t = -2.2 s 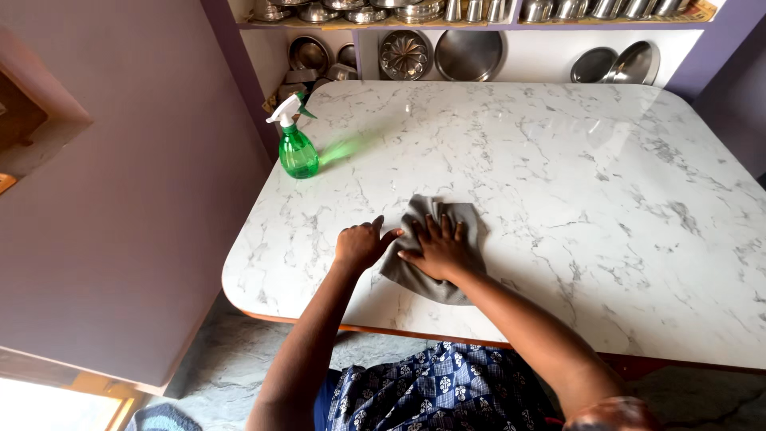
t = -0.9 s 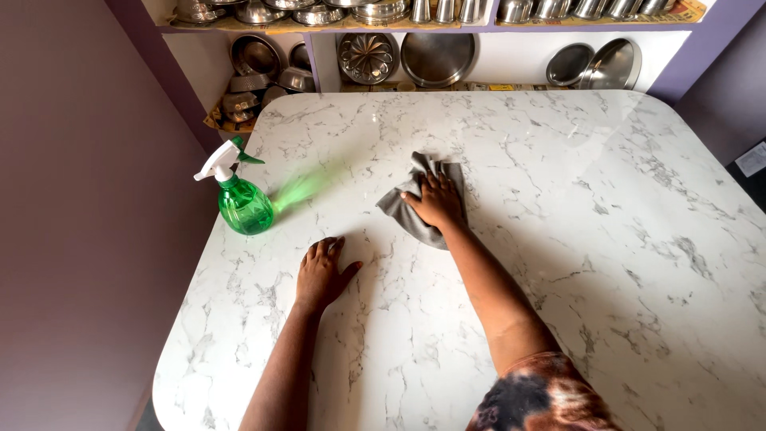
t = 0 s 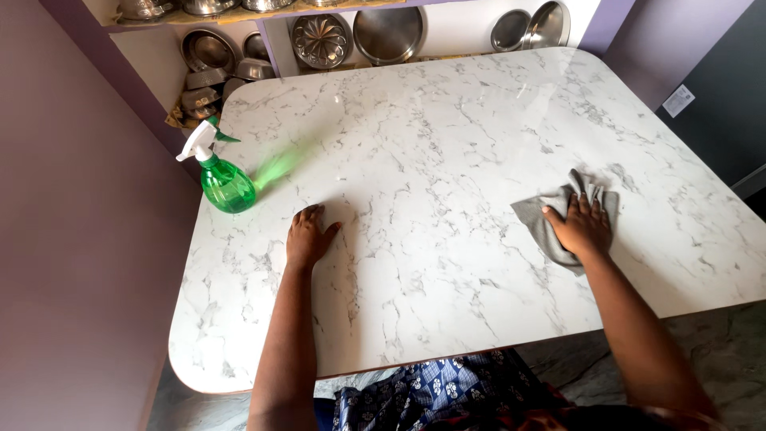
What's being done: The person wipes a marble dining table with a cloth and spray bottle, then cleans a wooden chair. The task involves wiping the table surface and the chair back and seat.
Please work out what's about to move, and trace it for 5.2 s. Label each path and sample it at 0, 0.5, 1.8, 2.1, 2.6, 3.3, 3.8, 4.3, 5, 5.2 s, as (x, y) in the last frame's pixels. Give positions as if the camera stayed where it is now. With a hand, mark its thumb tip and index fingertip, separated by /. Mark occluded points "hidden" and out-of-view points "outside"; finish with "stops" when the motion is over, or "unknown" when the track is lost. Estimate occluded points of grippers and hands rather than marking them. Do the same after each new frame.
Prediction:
grey cloth: (570, 220) (528, 295) (282, 337) (218, 313) (230, 299) (366, 310) (238, 302) (264, 325) (298, 317) (316, 315)
left hand: (339, 225)/(320, 207) (339, 218)/(323, 200) (239, 381)/(202, 351) (242, 374)/(203, 343) (247, 375)/(202, 346) (246, 376)/(216, 348) (262, 358)/(205, 342) (251, 427)/(222, 393) outside outside
right hand: (545, 210)/(576, 194) (498, 285)/(525, 257) (259, 366)/(249, 318) (205, 332)/(185, 302) (202, 312)/(209, 273) (371, 347)/(349, 318) (212, 323)/(210, 288) (236, 342)/(237, 295) (284, 353)/(279, 309) (280, 350)/(275, 306)

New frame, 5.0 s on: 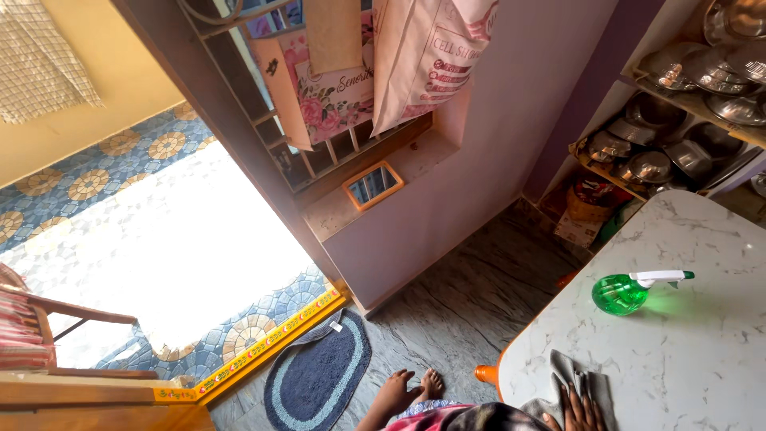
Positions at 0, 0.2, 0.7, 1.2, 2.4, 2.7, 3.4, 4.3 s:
grey cloth: (574, 397) (593, 414) (594, 363) (571, 353) (529, 337) (515, 343) (509, 338) (595, 250)
green spray bottle: (624, 292) (624, 292) (624, 292) (624, 292) (680, 305) (700, 334) (695, 345) (695, 345)
left hand: (427, 387)/(416, 368) (443, 382)/(435, 364) (479, 309)/(477, 296) (526, 284)/(544, 265) (641, 325)/(693, 309) (660, 350)/(721, 338) (610, 250)/(642, 252) (611, 233)/(637, 236)
right hand: (542, 406)/(564, 375) (540, 399)/(562, 370) (557, 349)/(587, 332) (574, 329)/(612, 350) (521, 314)/(550, 320) (514, 326)/(543, 335) (526, 326)/(531, 367) (579, 220)/(613, 244)

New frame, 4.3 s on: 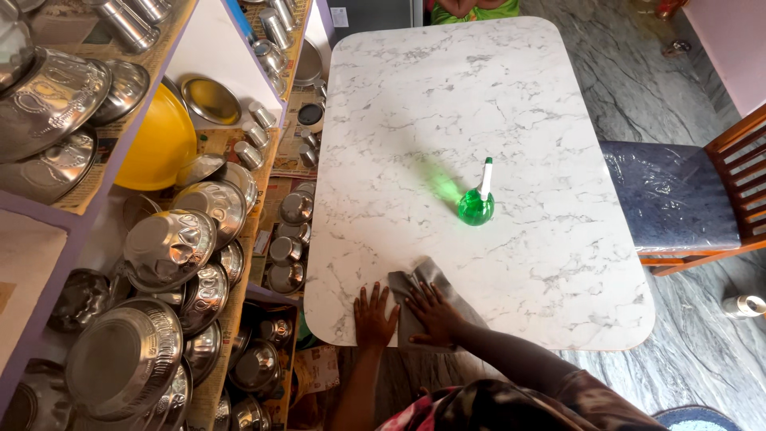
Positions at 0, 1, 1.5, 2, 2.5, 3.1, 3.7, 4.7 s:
grey cloth: (431, 306) (585, 314) (606, 309) (559, 310) (446, 309) (402, 311) (442, 297) (344, 305)
left hand: (399, 306)/(385, 286) (412, 295)/(386, 290) (415, 299)/(390, 295) (422, 298)/(394, 293) (410, 317)/(395, 303) (419, 314)/(400, 292) (483, 310)/(467, 274) (370, 299)/(355, 274)
right hand: (409, 341)/(407, 298) (587, 353)/(563, 313) (613, 353)/(588, 310) (543, 340)/(530, 298) (430, 348)/(425, 302) (426, 312)/(439, 281) (482, 300)/(504, 278) (482, 297)/(501, 276)

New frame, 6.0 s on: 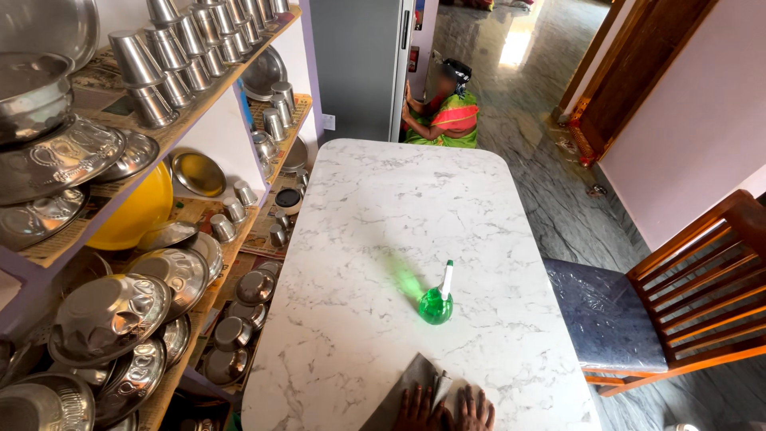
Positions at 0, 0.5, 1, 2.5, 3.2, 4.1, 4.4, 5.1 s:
grey cloth: (413, 396) (361, 410) (277, 423) (280, 376) (299, 288) (298, 289) (283, 334) (267, 399)
left hand: (446, 409)/(449, 390) outside/(396, 407) (306, 430)/(291, 391) (301, 360)/(274, 334) (311, 275)/(291, 259) (310, 278)/(291, 261) (297, 321)/(274, 301) (283, 384)/(254, 363)
right hand: (439, 404)/(462, 380) (443, 404)/(464, 381) (442, 414)/(462, 387) (367, 353)/(379, 330) (354, 340)/(369, 310) (364, 347)/(379, 324) stops

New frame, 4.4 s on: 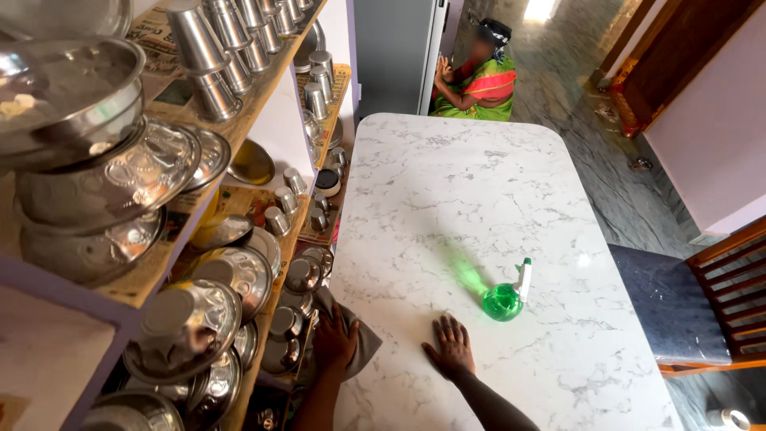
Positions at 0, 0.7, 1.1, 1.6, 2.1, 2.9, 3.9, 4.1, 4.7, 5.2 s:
grey cloth: (345, 334) (336, 402) (348, 336) (355, 269) (355, 272) (339, 389) (558, 387) (589, 399) (496, 389) (412, 352)
left hand: (359, 320)/(333, 299) (349, 386)/(319, 365) (359, 319)/(330, 301) (366, 258)/(341, 241) (366, 261)/(341, 243) (355, 372)/(328, 350) (600, 409)/(579, 365) outside/(623, 387) (526, 420)/(523, 371) (431, 361)/(408, 325)
right hand: (423, 343)/(436, 317) (425, 348)/(439, 319) (428, 347)/(442, 320) (428, 351)/(442, 325) (429, 353)/(442, 326) (438, 364)/(441, 333) (617, 421)/(624, 406) (640, 423)/(653, 411) (556, 404)/(579, 385) (460, 400)/(477, 372)

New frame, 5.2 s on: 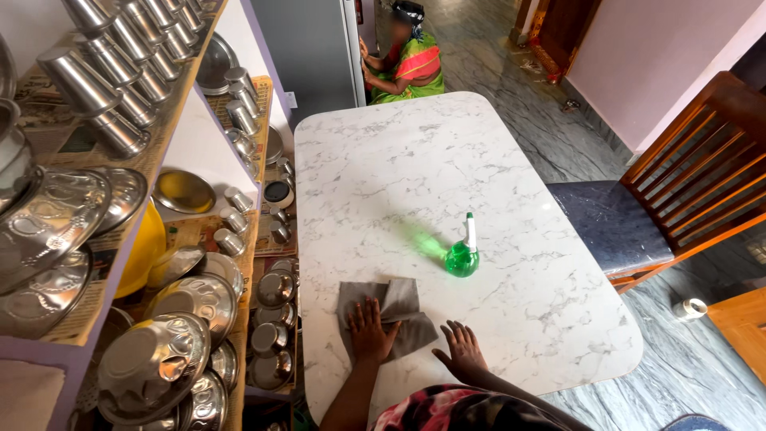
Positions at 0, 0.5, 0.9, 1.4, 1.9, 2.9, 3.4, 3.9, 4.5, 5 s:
grey cloth: (382, 320) (360, 338) (375, 345) (372, 349) (390, 346) (533, 332) (599, 339) (609, 330) (597, 304) (579, 271)
left hand: (400, 323)/(373, 297) (385, 351)/(353, 323) (390, 360)/(371, 331) (349, 355)/(340, 331) (358, 346)/(350, 330) (464, 337)/(457, 317) (499, 334)/(493, 314) (524, 329)/(516, 310) (523, 303)/(511, 283) (519, 271)/(502, 249)
right hand: (432, 348)/(442, 321) (387, 333)/(396, 312) (413, 331)/(420, 313) (347, 360)/(352, 325) (372, 353)/(372, 326) (520, 329)/(527, 307) (584, 331)/(598, 311) (610, 317)/(627, 301) (597, 295)/(610, 283) (582, 267)/(590, 249)

